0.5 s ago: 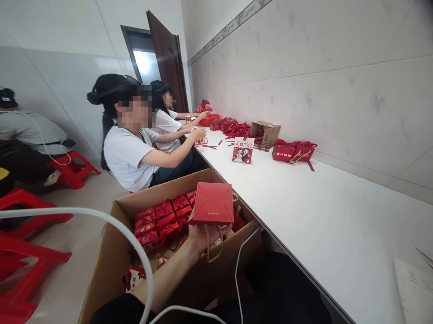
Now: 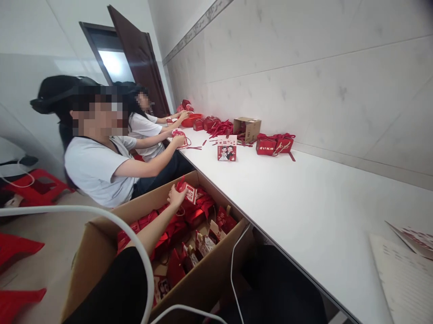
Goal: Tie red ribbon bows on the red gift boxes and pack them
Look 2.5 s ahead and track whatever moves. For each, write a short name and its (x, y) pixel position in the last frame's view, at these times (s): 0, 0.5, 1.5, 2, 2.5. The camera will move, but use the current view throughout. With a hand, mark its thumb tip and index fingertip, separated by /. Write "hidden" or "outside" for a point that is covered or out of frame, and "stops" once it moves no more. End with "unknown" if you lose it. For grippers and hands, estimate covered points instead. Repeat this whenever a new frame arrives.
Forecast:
small red gift box with gold cord handles: (187, 192) (199, 186) hidden hidden hidden
left hand: (188, 188)/(177, 183) (202, 187)/(197, 174) (389, 265)/(398, 248) (383, 268)/(396, 251) (385, 270)/(398, 251)

